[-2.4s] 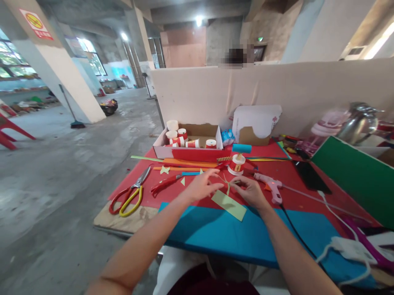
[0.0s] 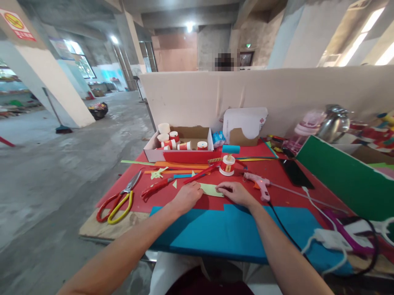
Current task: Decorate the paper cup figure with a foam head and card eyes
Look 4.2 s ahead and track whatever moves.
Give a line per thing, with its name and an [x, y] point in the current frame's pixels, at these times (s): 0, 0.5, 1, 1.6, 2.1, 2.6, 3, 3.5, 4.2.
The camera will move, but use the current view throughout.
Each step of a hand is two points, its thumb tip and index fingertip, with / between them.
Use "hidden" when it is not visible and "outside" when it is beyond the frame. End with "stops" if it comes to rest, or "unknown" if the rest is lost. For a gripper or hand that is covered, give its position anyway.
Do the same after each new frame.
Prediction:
light green rectangular card: [211, 190] [214, 187] [184, 180] [176, 175] [183, 178] [178, 165] [173, 168] [173, 168] [180, 175]
small blue strip: [182, 176] [182, 176] [182, 176] [182, 176] [182, 176] [182, 176] [182, 176] [201, 175] [195, 180]
folded red strip: [200, 175] [200, 175] [200, 175] [200, 175] [200, 175] [200, 175] [205, 173] [208, 182] [208, 182]
left hand: [199, 193]/[199, 196] [207, 188]/[206, 192] [179, 172]/[179, 171] [197, 178]/[198, 179] [174, 164]/[176, 165] [179, 168]/[178, 172] [192, 176]/[194, 176] [192, 175]/[197, 174] [176, 164]/[181, 165]
right hand: [218, 189]/[215, 191] [216, 190]/[217, 192] [233, 171]/[235, 171] [229, 163]/[238, 155] [226, 176]/[228, 185] [211, 188]/[221, 198] stops

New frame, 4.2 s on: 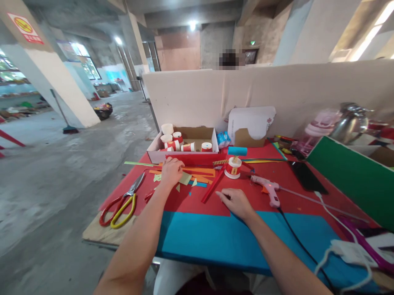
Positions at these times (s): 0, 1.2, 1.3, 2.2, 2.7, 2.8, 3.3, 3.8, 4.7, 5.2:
thin red strip: hidden hidden hidden hidden [201, 176] [201, 174] [194, 169] [183, 173] stops
left hand: [180, 167]/[185, 167] [175, 152]/[181, 148] [173, 151]/[179, 148] [180, 160]/[184, 159] [189, 174]/[192, 174] [189, 171]/[190, 173] [176, 164]/[177, 166] [148, 171]/[155, 166] [156, 176]/[153, 178] [154, 174]/[154, 178]

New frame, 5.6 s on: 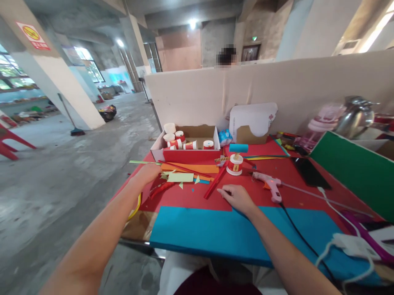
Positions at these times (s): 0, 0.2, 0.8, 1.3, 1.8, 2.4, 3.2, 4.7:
light green rectangular card: [180, 177] [180, 177] [180, 177] [180, 177] [199, 177] [227, 177] [215, 172] [229, 200]
thin red strip: [188, 170] [187, 170] [186, 170] [194, 172] [196, 174] hidden hidden hidden
left hand: [160, 171]/[163, 175] [159, 172]/[159, 176] [148, 159]/[147, 161] [171, 167]/[172, 168] [183, 169]/[182, 173] [226, 172]/[221, 173] [212, 165]/[209, 168] [186, 179]/[189, 178]
right hand: [218, 189]/[228, 198] [218, 189]/[228, 198] [218, 189]/[229, 197] [218, 189]/[228, 198] [218, 190]/[228, 199] [231, 177]/[225, 180] [226, 180]/[226, 180] [225, 187]/[228, 192]

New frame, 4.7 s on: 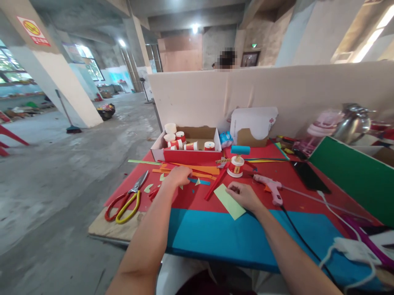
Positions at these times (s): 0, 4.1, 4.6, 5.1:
light green rectangular card: [230, 202] [201, 182] stops
small blue strip: [200, 182] [206, 171] stops
left hand: [186, 180]/[189, 179] [198, 169]/[196, 175] [200, 171]/[198, 176] [201, 171]/[198, 176]

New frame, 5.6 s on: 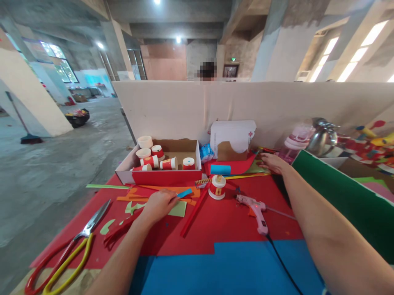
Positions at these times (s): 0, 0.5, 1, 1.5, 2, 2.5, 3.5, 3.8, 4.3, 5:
light green rectangular card: [177, 209] [177, 209] [177, 209] [177, 209] [177, 209] [177, 209] [157, 232] [145, 252] stops
wide yellow strip: [259, 170] [262, 165] [265, 160] [265, 156] [279, 140] [285, 151] outside outside [209, 283] [199, 281]
small blue strip: [184, 193] [185, 193] [185, 193] [185, 192] [184, 193] [178, 205] stops
left hand: [179, 196]/[175, 202] [179, 197]/[176, 202] [179, 198]/[176, 203] [180, 198]/[176, 204] [180, 198]/[175, 204] [174, 188]/[177, 180] [179, 200]/[180, 202] [140, 190]/[139, 192] [219, 225]/[208, 228] [210, 219]/[200, 228]
right hand: [260, 159]/[253, 156] [262, 165]/[260, 163] [261, 161]/[261, 163] [272, 155]/[268, 155] [308, 126]/[306, 125] [320, 139]/[329, 136] [200, 219]/[204, 219] [200, 218]/[204, 217] [212, 208]/[215, 206] [205, 211]/[207, 210]

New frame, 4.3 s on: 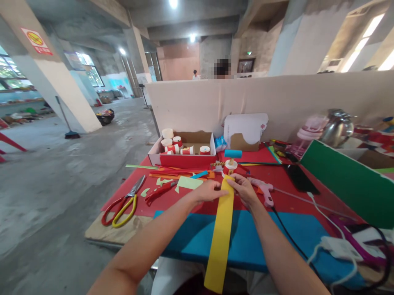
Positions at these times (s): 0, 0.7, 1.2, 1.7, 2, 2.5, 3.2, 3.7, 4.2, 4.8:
wide yellow strip: [222, 229] [215, 229] [217, 230] [222, 232] [222, 233] [225, 229] [223, 216] [221, 228] [223, 230] [225, 227]
left hand: [231, 191]/[222, 196] [224, 189]/[215, 197] [223, 187]/[217, 195] [220, 183]/[216, 189] [217, 179]/[214, 186] [213, 178]/[211, 176] [213, 173]/[210, 174] [221, 187]/[220, 185] [218, 182]/[215, 181] [218, 182]/[215, 180]
right hand: [226, 180]/[228, 181] [220, 183]/[220, 185] [226, 175]/[227, 183] [219, 184]/[220, 189] [221, 180]/[223, 191] [214, 186]/[209, 191] [215, 186]/[218, 189] [219, 181]/[220, 183] stops

